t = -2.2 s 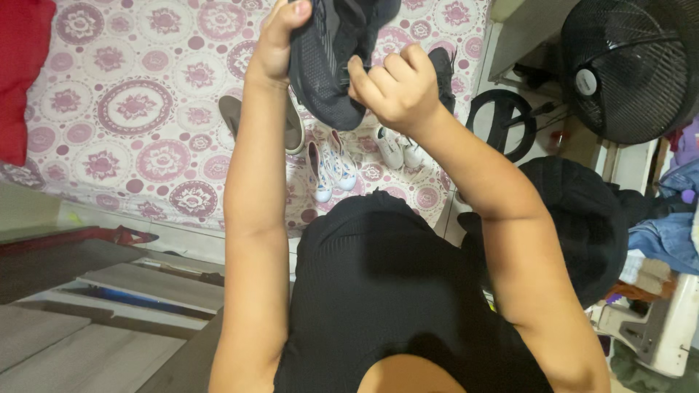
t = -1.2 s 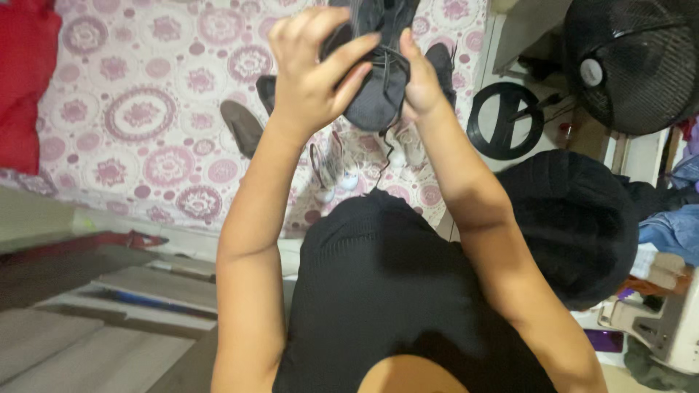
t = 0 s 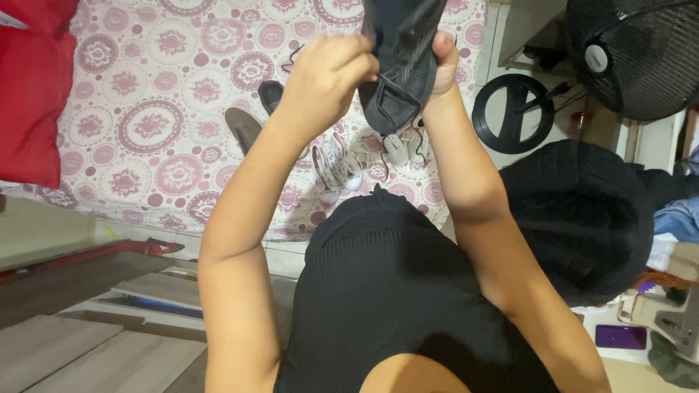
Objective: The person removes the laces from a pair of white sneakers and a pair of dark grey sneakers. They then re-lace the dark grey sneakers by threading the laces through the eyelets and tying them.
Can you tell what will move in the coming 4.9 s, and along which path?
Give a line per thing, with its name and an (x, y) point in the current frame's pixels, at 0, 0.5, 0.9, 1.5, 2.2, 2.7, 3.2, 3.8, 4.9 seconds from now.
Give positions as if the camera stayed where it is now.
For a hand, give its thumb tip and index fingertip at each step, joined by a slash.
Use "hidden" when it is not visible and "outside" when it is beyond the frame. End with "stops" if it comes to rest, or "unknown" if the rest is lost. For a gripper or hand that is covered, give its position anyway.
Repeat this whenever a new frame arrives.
dark grey sneaker: (399, 57) (392, 59) (406, 66) (401, 60) (398, 60) (399, 56) (397, 62) (418, 68) (425, 65)
black shoelace: (389, 90) (387, 89) (388, 99) (393, 90) (390, 87) (386, 89) (370, 100) (358, 109) (349, 101)
left hand: (368, 76)/(370, 69) (373, 89)/(371, 77) (288, 91)/(296, 116) (388, 106)/(382, 84) (379, 85)/(382, 76) (382, 92)/(376, 86) (386, 105)/(368, 109) (318, 107)/(321, 128) (251, 134)/(280, 110)
right hand: (445, 36)/(395, 15) (428, 45)/(378, 32) (444, 37)/(385, 14) (437, 39)/(387, 25) (436, 41)/(391, 19) (437, 41)/(385, 19) (430, 45)/(388, 23) (446, 56)/(393, 36) (461, 50)/(396, 7)

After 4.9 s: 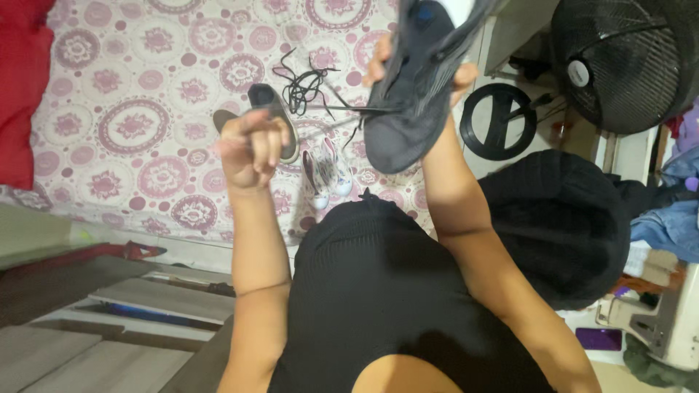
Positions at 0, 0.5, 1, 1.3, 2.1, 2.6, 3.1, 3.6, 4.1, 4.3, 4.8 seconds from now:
dark grey sneaker: (421, 79) (397, 70) (414, 51) (409, 57) (390, 72) (375, 83) (312, 66) (306, 68) (320, 68) (311, 53) (315, 60)
black shoelace: (344, 111) (323, 116) (330, 95) (359, 84) hidden hidden (342, 88) (331, 84) (352, 89) (338, 75) (338, 87)
left hand: (243, 143)/(273, 119) (252, 174)/(253, 170) (243, 138)/(247, 149) (219, 105)/(216, 100) (371, 107)/(371, 109) (308, 62)/(338, 52) (296, 74)/(316, 57) (287, 70)/(308, 54) (302, 85)/(324, 49) (295, 74)/(315, 28) (293, 73)/(295, 11)
right hand: (456, 66)/(393, 21) (430, 58)/(376, 25) (444, 25)/(432, 2) (443, 29)/(428, 4) unknown

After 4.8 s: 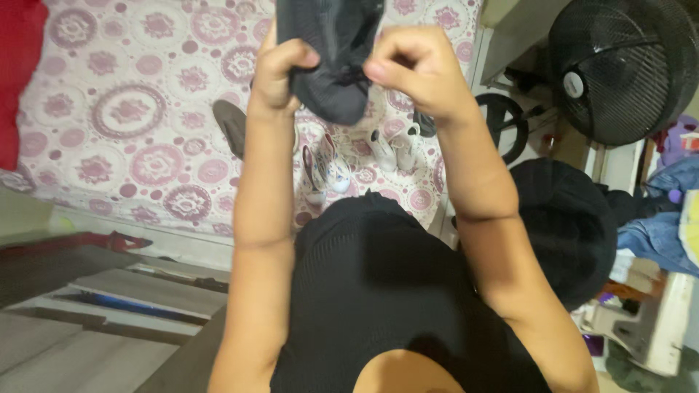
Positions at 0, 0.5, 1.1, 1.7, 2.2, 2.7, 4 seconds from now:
dark grey sneaker: (331, 49) (293, 51) (258, 39) (265, 44) (292, 40) (296, 25) (329, 57)
black shoelace: (356, 74) (380, 81) (359, 73) (357, 86) (318, 64) (329, 77) (348, 81)
left hand: (309, 60)/outside (267, 67)/(284, 12) (231, 47)/(241, 21) (240, 53)/(252, 33) (272, 48)/(281, 14) (292, 45)/outside (309, 71)/(320, 11)
right hand: (390, 73)/(396, 82) (454, 109)/(438, 129) (436, 128)/(433, 137) (469, 152)/(473, 151) (322, 77)/(338, 50) (328, 149)/(332, 147) (347, 94)/(364, 93)

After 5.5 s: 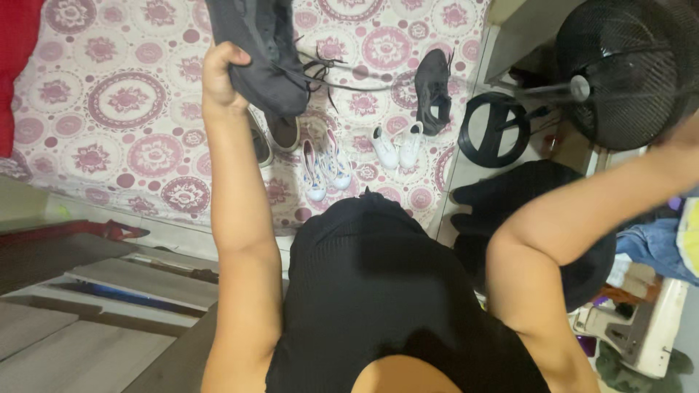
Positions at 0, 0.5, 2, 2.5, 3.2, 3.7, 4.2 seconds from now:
dark grey sneaker: (259, 46) (315, 51) (247, 29) (364, 6) (361, 25) (352, 27) (376, 45)
dark grey sneaker: (433, 91) (433, 91) (433, 91) (433, 91) (433, 91) (428, 46) (407, 63)
black shoelace: (393, 85) (349, 81) (512, 72) (461, 53) (403, 32) stops
black shoelace: (437, 82) (437, 82) (437, 82) (437, 82) (435, 53) (433, 36) hidden
left hand: (239, 56)/(257, 10) (283, 67)/(288, 6) (220, 65)/outside (295, 64)/(310, 10) (317, 44)/(322, 33) (318, 62)/(291, 41) (323, 109)/(348, 116)
right hand: (651, 86)/outside (332, 104)/(364, 69) (555, 39)/(533, 62) unknown

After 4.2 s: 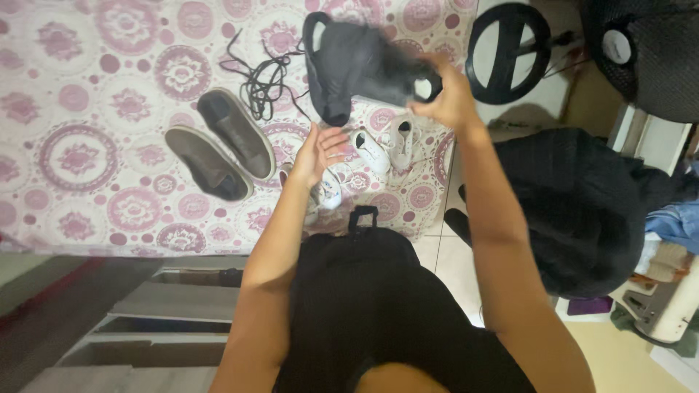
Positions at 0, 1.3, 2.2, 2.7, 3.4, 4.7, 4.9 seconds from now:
dark grey sneaker: (391, 74) (344, 110) (319, 116) (299, 111) (276, 116) (388, 89) (382, 102)
black shoelace: hidden (369, 129) (370, 135) (352, 125) (293, 126) (381, 114) (382, 142)
left hand: (314, 119)/(340, 123) (330, 115)/(335, 81) (292, 102)/(302, 80) (287, 91)/(284, 61) (234, 78)/(275, 54) (370, 126)/(357, 109) (366, 132)/(359, 122)
right hand: (407, 104)/(420, 54) (411, 91)/(410, 114) (451, 149)/(455, 152) (402, 132)/(408, 108) (421, 63)/(440, 40) (395, 92)/(377, 64) (402, 95)/(365, 87)

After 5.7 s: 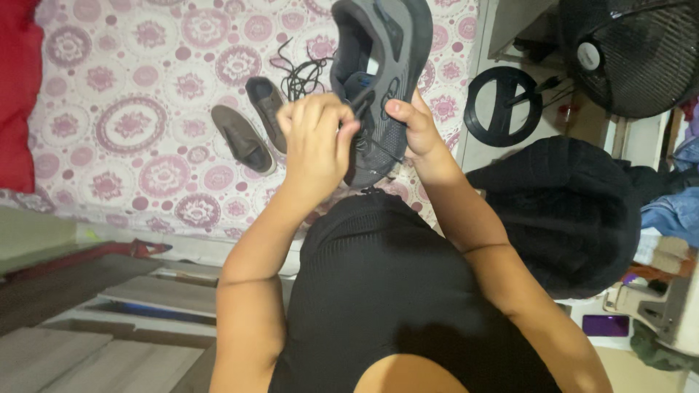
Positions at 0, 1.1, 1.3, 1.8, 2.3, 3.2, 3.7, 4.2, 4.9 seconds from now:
dark grey sneaker: (380, 93) (377, 103) (389, 92) (392, 97) (379, 87) (386, 93) (388, 91) (390, 70) (386, 77)
black shoelace: (366, 133) (325, 139) (336, 103) (355, 125) (360, 121) (372, 103) (365, 108) (363, 99) (356, 117)
left hand: (357, 124)/(348, 119) (253, 163)/(265, 169) (297, 147)/(299, 147) (238, 174)/(251, 178) (313, 128)/(299, 93) (309, 130)/(302, 118) (374, 119)/(361, 111) (380, 150)/(363, 151) (344, 196)/(339, 203)
right hand: (393, 104)/(382, 73) (395, 116)/(379, 76) (397, 94)/(389, 66) (415, 79)/(392, 71) (403, 94)/(398, 49) (412, 78)/(389, 68) (400, 98)/(412, 49) (393, 79)/(405, 48) (397, 74)/(404, 48)

